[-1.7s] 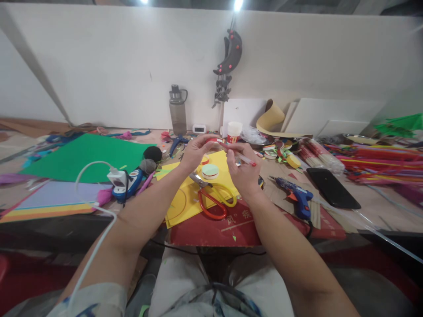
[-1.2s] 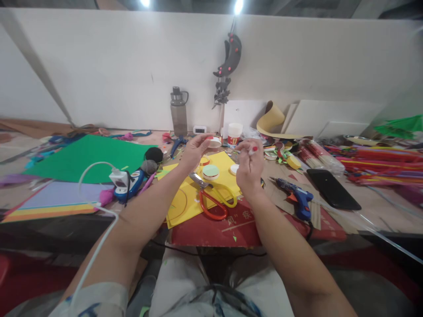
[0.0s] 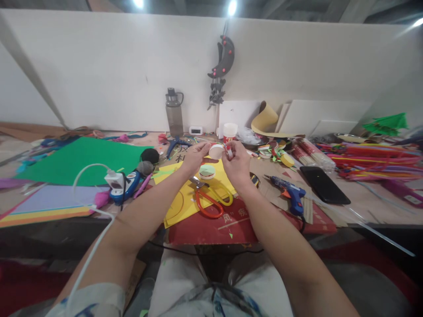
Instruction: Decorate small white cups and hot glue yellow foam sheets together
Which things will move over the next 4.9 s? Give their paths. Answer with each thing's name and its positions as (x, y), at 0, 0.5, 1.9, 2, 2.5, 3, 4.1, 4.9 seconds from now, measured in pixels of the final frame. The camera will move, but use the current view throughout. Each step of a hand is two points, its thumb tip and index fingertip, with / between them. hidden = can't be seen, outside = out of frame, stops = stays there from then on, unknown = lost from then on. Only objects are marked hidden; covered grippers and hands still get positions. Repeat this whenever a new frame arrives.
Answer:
small white paper cup base: (216, 151) (215, 154) (215, 155) (215, 155) (223, 150) (223, 148) (220, 149) (204, 141)
white pen with red end: (229, 152) (230, 155) (227, 154) (227, 154) (237, 150) (238, 149) (232, 155) (238, 152)
left hand: (213, 144)/(215, 147) (214, 145)/(216, 149) (207, 152)/(212, 151) (206, 153)/(211, 151) (215, 172)/(218, 164) (214, 164)/(215, 165) (211, 137)/(217, 153) (202, 149)/(210, 134)
right hand: (224, 155)/(225, 147) (222, 159)/(221, 149) (224, 155)/(225, 156) (224, 154)/(226, 155) (231, 150)/(234, 152) (232, 148)/(235, 150) (228, 153)/(228, 152) (224, 173)/(224, 172)

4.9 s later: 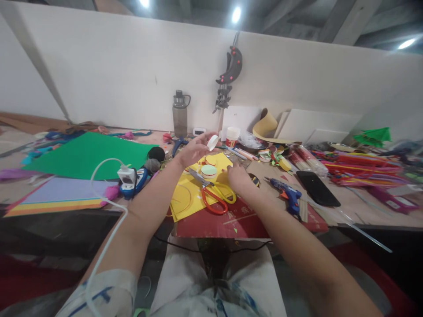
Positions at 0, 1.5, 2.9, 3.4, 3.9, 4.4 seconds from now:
small white paper cup base: (213, 142) (193, 129) (201, 137) stops
scissors with red and yellow handles: (212, 190) (219, 164) (221, 169) stops
left hand: (210, 149)/(218, 136) (184, 118)/(198, 122) (194, 123)/(207, 130) stops
right hand: (228, 174)/(227, 172) (212, 167)/(216, 172) (213, 169)/(215, 176) (213, 170)/(211, 174) (214, 173)/(209, 173) (213, 174)/(210, 174)

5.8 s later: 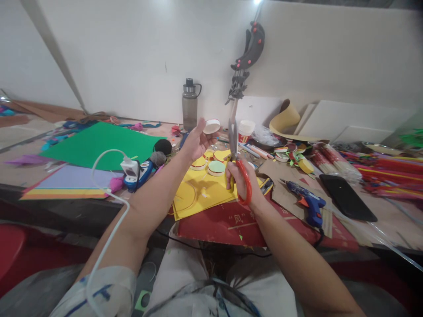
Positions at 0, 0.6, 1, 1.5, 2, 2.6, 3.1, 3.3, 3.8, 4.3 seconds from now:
small white paper cup base: (211, 127) (233, 147) (233, 145) (229, 149) (239, 147) (217, 127) stops
scissors with red and yellow handles: (237, 165) (263, 150) (266, 152) (258, 151) (263, 154) (238, 161) (232, 167) stops
left hand: (207, 114)/(217, 121) (234, 159)/(240, 137) (231, 135)/(232, 147) (231, 131)/(230, 148) (242, 154)/(243, 141) (217, 131)/(222, 119) (215, 127)/(220, 123) (215, 128)/(221, 124) stops
right hand: (226, 160)/(228, 163) (241, 151)/(253, 148) (244, 149)/(254, 144) (237, 153)/(249, 142) (240, 149)/(251, 139) (225, 158)/(227, 161) (217, 166)/(227, 174) stops

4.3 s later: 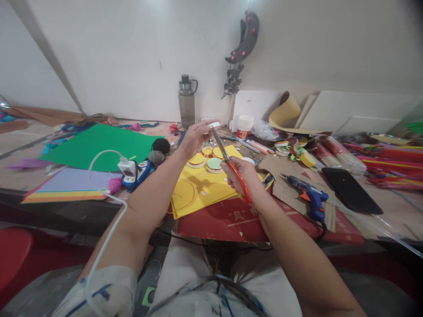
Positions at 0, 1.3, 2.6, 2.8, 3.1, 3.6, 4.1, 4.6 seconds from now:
small white paper cup base: (214, 125) (210, 125) (211, 127) (212, 127) (212, 127) (206, 126) (206, 129) (204, 131)
scissors with red and yellow handles: (230, 164) (230, 163) (231, 163) (231, 163) (231, 163) (235, 159) stops
left hand: (212, 126)/(219, 122) (207, 122)/(216, 121) (210, 125)/(218, 123) (211, 126)/(218, 123) (211, 127)/(218, 123) (202, 111)/(210, 124) (207, 111)/(212, 125) (206, 111)/(210, 126)
right hand: (216, 163)/(224, 171) (218, 161)/(223, 169) (219, 160)/(228, 171) (220, 161)/(228, 171) (220, 160)/(228, 170) (224, 160)/(224, 157) (236, 162)/(233, 152) (234, 164)/(233, 153)

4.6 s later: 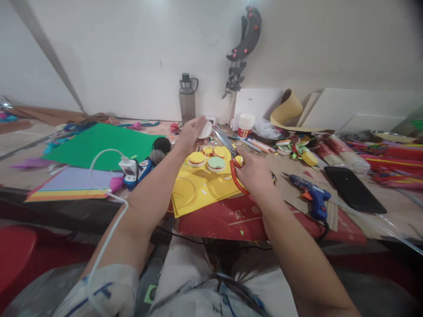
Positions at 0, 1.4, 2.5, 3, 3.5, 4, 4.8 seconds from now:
scissors with red and yellow handles: (234, 156) (233, 156) (233, 156) (234, 155) (235, 154) (235, 154) (226, 168)
left hand: (207, 109)/(211, 125) (208, 111)/(208, 127) (213, 113)/(212, 128) (211, 111)/(210, 127) (215, 115)/(211, 129) (215, 116)/(212, 130) unknown
right hand: (235, 162)/(234, 152) (235, 163)/(233, 154) (236, 161)/(236, 157) (235, 160)/(234, 153) (237, 160)/(237, 153) (237, 160)/(237, 155) (224, 175)/(226, 167)

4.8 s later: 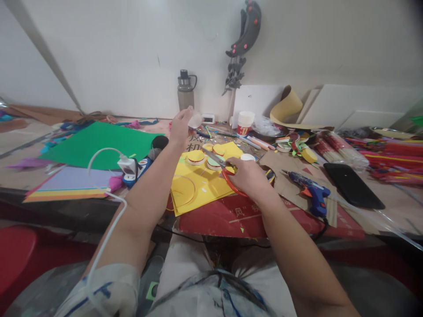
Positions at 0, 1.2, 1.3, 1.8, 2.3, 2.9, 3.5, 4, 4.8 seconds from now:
small white paper cup base: hidden (228, 138) (229, 139) (228, 138) (228, 141) (229, 142) (231, 142) (232, 138) (237, 136)
scissors with red and yellow handles: (225, 166) (225, 182) stops
right hand: (223, 173)/(226, 165) (238, 138)/(232, 140) (238, 139)/(234, 143) (233, 140)/(233, 155) (235, 143)/(236, 144) (235, 144)/(236, 145) (231, 143)/(234, 144) (230, 147)/(233, 142) (236, 143)/(241, 141)

